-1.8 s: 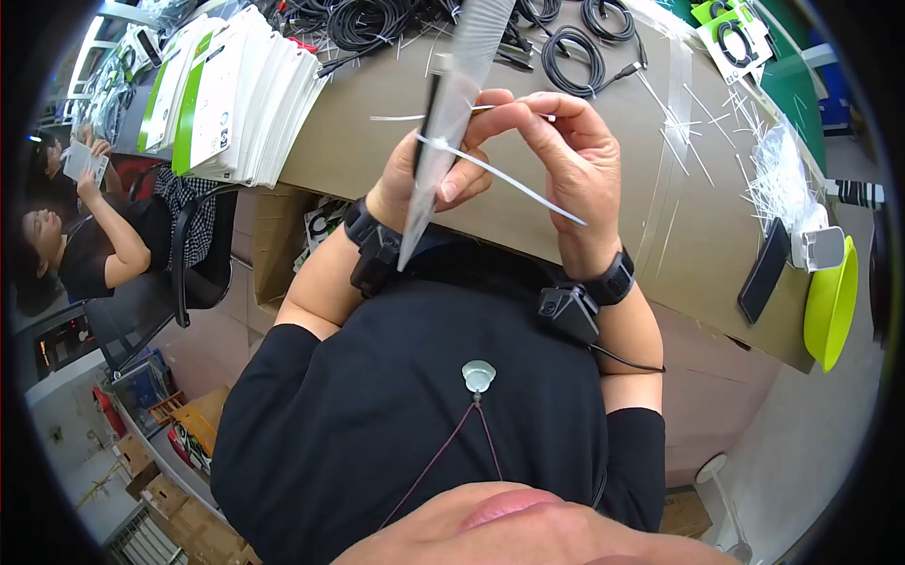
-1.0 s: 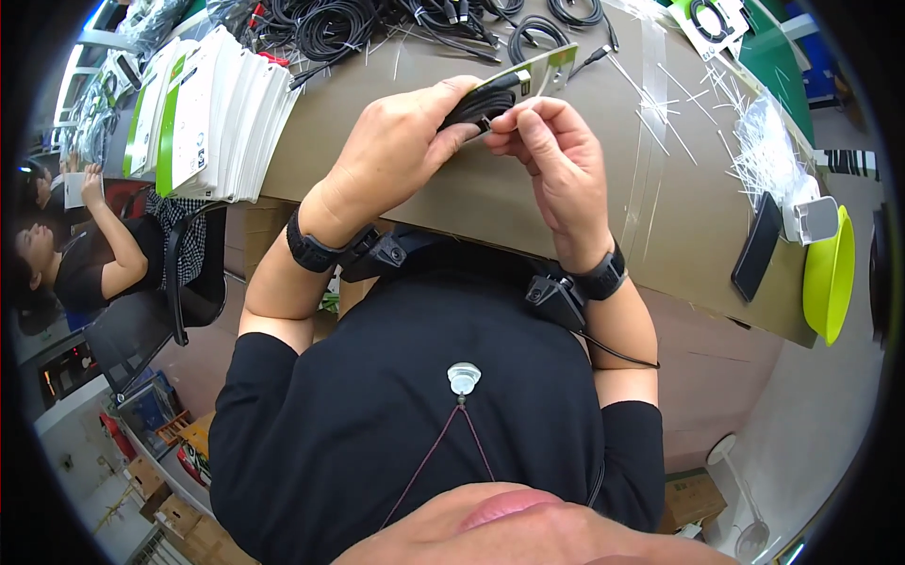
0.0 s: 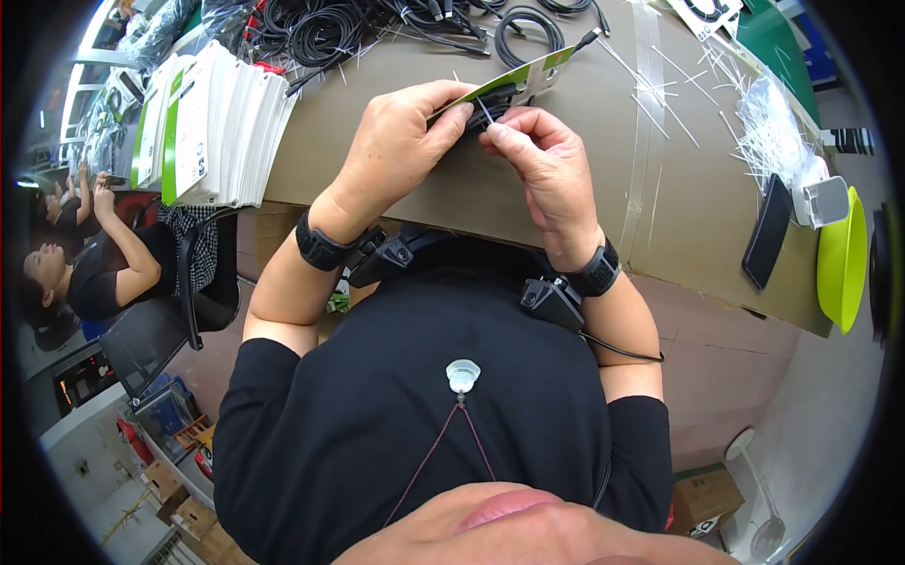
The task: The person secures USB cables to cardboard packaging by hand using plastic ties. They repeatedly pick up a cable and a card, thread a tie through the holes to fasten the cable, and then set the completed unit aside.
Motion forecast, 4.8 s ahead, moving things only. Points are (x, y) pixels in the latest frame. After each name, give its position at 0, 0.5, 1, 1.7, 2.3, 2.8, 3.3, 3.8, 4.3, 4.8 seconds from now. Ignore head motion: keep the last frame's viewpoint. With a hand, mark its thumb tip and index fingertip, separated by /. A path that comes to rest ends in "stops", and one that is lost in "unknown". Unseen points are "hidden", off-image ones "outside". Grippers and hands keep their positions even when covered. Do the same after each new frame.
green and white card with coiled cable attached: (502, 90) (506, 95) (506, 97) (501, 88) (483, 122) (458, 112) (456, 124) stops
white zip tie: (485, 112) (485, 113) (487, 118) (507, 112) (476, 81) (427, 96) (433, 104) (427, 104) stops
left hand: (468, 110)/(471, 91) (473, 115)/(477, 83) (471, 122)/(480, 90) (466, 136)/(497, 103) (452, 153)/(476, 117) (431, 116)/(426, 85) (441, 127)/(430, 96) (429, 108)/(429, 93) (426, 112)/(425, 92) (424, 116)/(422, 89)
right hand: (496, 131)/(496, 132) (496, 131)/(499, 135) (497, 134)/(500, 137) (534, 106)/(548, 94) (491, 37)/(502, 12) (478, 113)/(479, 82) (469, 103)/(462, 86) (426, 154)/(449, 84) (473, 136)/(480, 95) (455, 156)/(445, 135)

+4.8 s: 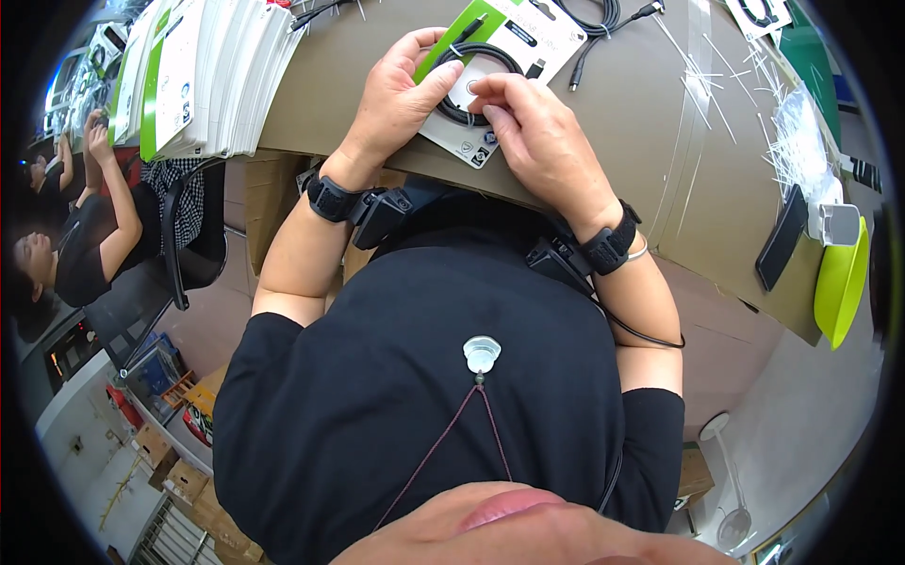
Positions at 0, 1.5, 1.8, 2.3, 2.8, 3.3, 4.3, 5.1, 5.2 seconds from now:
green and white card with coiled cable attached: (488, 73) (423, 9) (458, 16) (471, 7) (427, 10) (411, 15) (471, 7) outside outside
white zip tie: (455, 51) outside (410, 8) (412, 1) (466, 21) (492, 22) (430, 1) (436, 5) (437, 15)
white zip tie: hidden hidden hidden (724, 61) (548, 76) (516, 54) (417, 63) (532, 46) (527, 43)
left hand: (459, 64)/(456, 34) (420, 24)/(498, 29) (405, 26)/(430, 16) (401, 25)/(432, 11) (389, 32)/(431, 30) (402, 35)/(450, 42) (402, 20)/(469, 22) (473, 46)/(446, 6) (476, 57)/(444, 13)
right hand: (492, 112)/(483, 88) (714, 93)/(714, 81) (708, 93)/(709, 79) (724, 84)/(725, 72) (548, 61)/(542, 55) (532, 65)/(532, 47) (554, 62)/(561, 44) (550, 66)/(541, 72) (542, 68)/(538, 80)

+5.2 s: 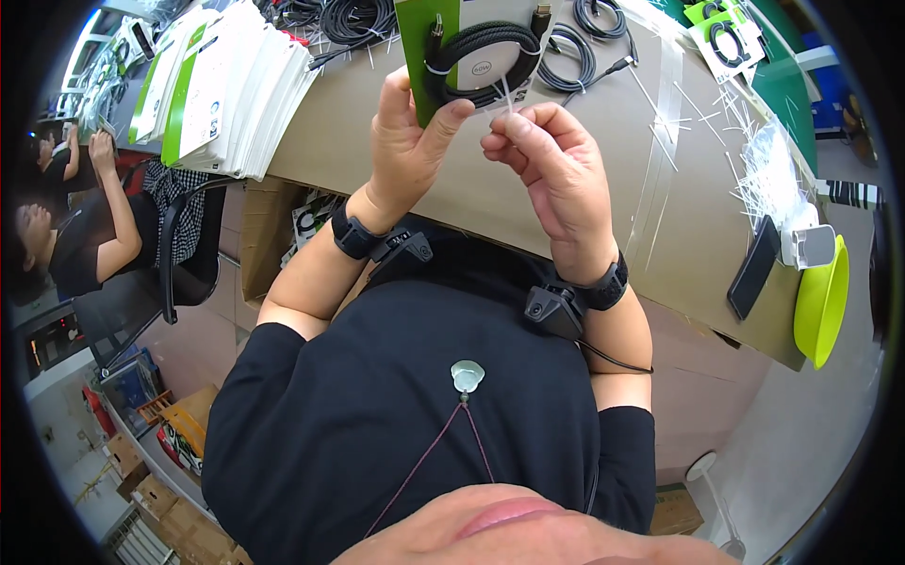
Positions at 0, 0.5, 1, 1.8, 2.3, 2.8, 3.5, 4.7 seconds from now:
green and white card with coiled cable attached: (478, 49) (528, 67) (563, 160) (564, 156) (473, 42) (506, 57) (567, 172) (485, 44)
white zip tie: (436, 69) (418, 45) (423, 87) (425, 80) (424, 70) (442, 112) (412, 91) (431, 36)
white zip tie: (508, 96) (495, 117) (476, 105) (486, 106) (492, 106) (487, 115) (472, 104) (473, 105)
left hand: (466, 107)/(441, 68) (481, 132)/(456, 94) (485, 150)/(464, 119) (484, 152)/(464, 121) (453, 110)/(429, 63) (463, 133)/(433, 88) (480, 148)/(460, 124) (446, 79)/(457, 47)
right hand: (519, 118)/(516, 128) (506, 126)/(499, 127) (518, 133)/(508, 106) (514, 140)/(510, 115) (504, 125)/(518, 111) (497, 125)/(510, 110) (505, 181)/(511, 148) (541, 104)/(541, 82)

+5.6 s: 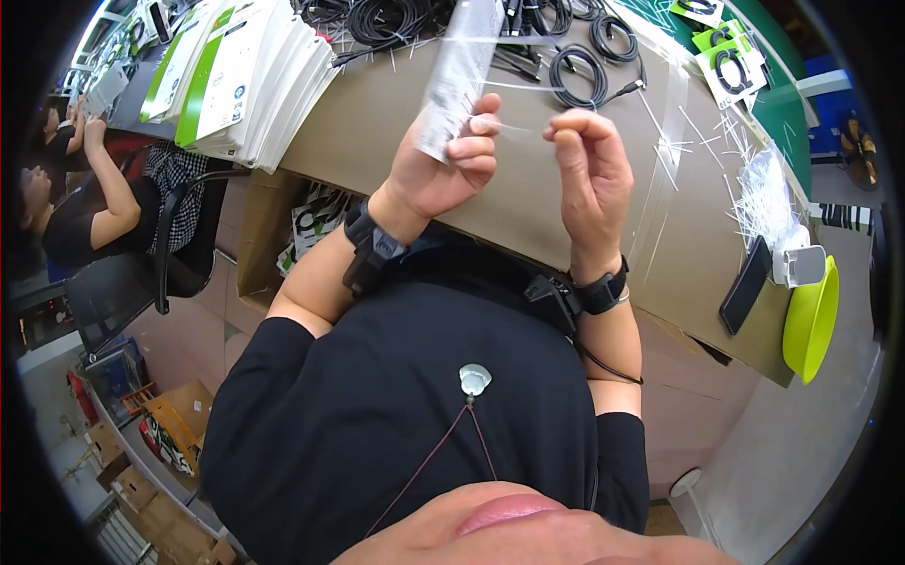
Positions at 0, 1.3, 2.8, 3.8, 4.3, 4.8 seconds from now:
green and white card with coiled cable attached: (460, 73) (645, 86) (735, 82) stops
small stack of green and white cards: hidden hidden (245, 56) (338, 46) (427, 115) (438, 127)
green and white packaging card: hidden hidden hidden hidden (447, 130) (487, 149)
left hand: (457, 95)/(501, 96) (455, 97)/(454, 78) (261, 90)/(207, 47) (314, 126)/(308, 22) (428, 156)/(403, 88) (447, 148)/(419, 90)
right hand: (551, 132)/(560, 112) (665, 133)/(665, 112) (596, 110)/(592, 83) (596, 109)/(593, 84) unknown

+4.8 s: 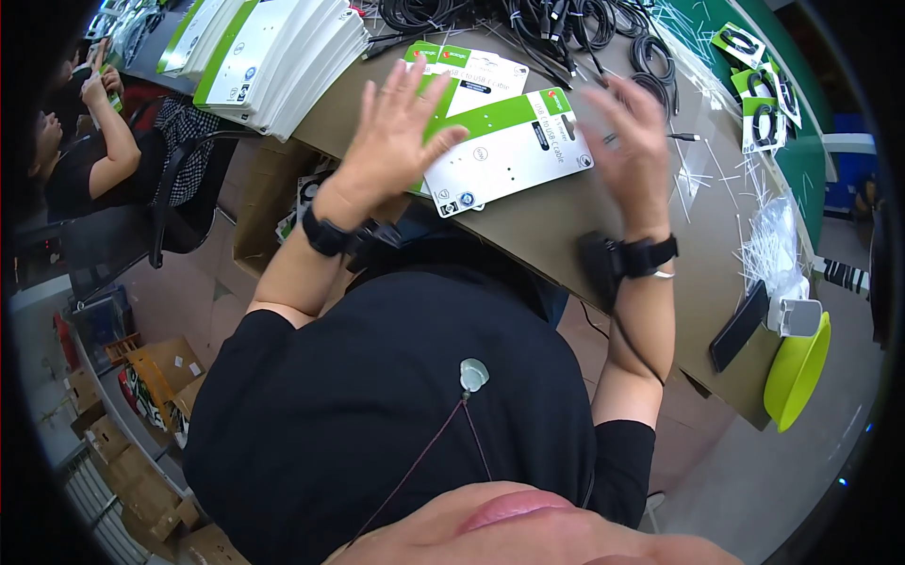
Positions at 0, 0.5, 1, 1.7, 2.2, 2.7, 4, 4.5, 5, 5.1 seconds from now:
small stack of green and white cards: (460, 120) (455, 131) (461, 142) (479, 150) (484, 142) (471, 137) stops
green and white packaging card: (506, 150) (538, 159) (547, 188) (567, 193) (578, 192) (583, 209) stops
coiled black USB cable: (648, 99) (648, 99) (648, 99) (648, 99) (664, 110) (624, 143) (591, 175) (598, 184) (599, 189) (604, 191)
right hand: (585, 124)/(591, 88) (547, 207)/(522, 172) (580, 208)/(554, 191) (579, 256)/(568, 224) (650, 127)/(649, 104) (629, 140)/(626, 121) (624, 155)/(601, 121) (628, 154)/(604, 123) (618, 153)/(597, 133) (620, 155)/(599, 136)

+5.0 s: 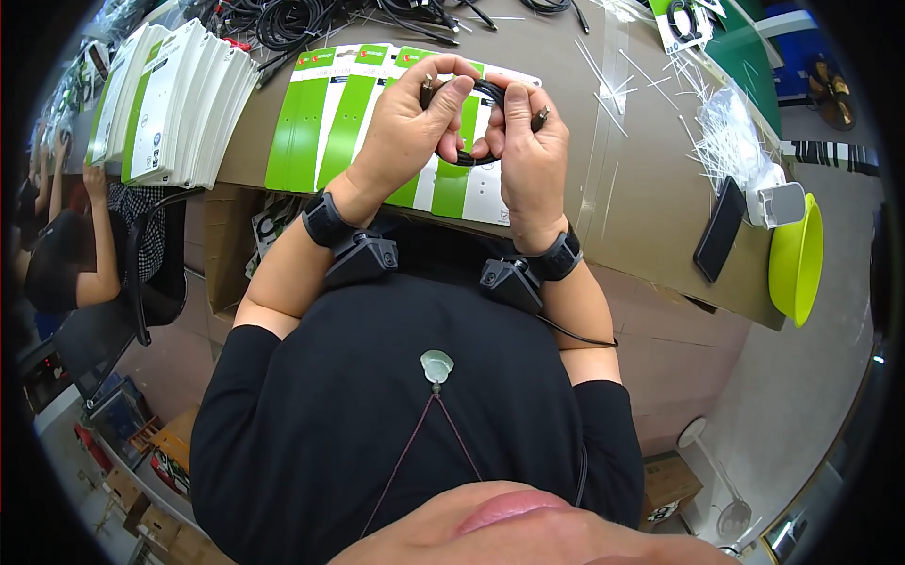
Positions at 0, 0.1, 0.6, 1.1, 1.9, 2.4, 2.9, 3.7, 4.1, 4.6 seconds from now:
green and white packaging card: (475, 155) (475, 155) (475, 155) (475, 155) (557, 80) (430, 28) (408, 53) (444, 71) (462, 85) (457, 93)
coiled black USB cable: (474, 121) (478, 121) (496, 142) (495, 148) (526, 99) (343, 32) (328, 44) (363, 68) (384, 84) (434, 101)
white zip tie: hidden hidden hidden hidden hidden hidden hidden (479, 122) (487, 132) (472, 94)
left hand: (466, 81)/(482, 68) (478, 84)/(492, 77) (490, 108)/(486, 102) (485, 114)/(481, 112) (513, 137)/(527, 100) (375, 71)/(389, 44) (344, 79)/(370, 55) (403, 93)/(427, 77) (419, 114)/(450, 87) (429, 131)/(462, 102)
right hand: (512, 86)/(488, 75) (514, 87)/(491, 77) (551, 134)/(539, 118) (575, 138)/(561, 126) (536, 97)/(543, 89) (593, 58)/(606, 39) (637, 67)/(638, 63) (503, 143)/(509, 130) (496, 131)/(491, 114) (482, 101)/(490, 81)

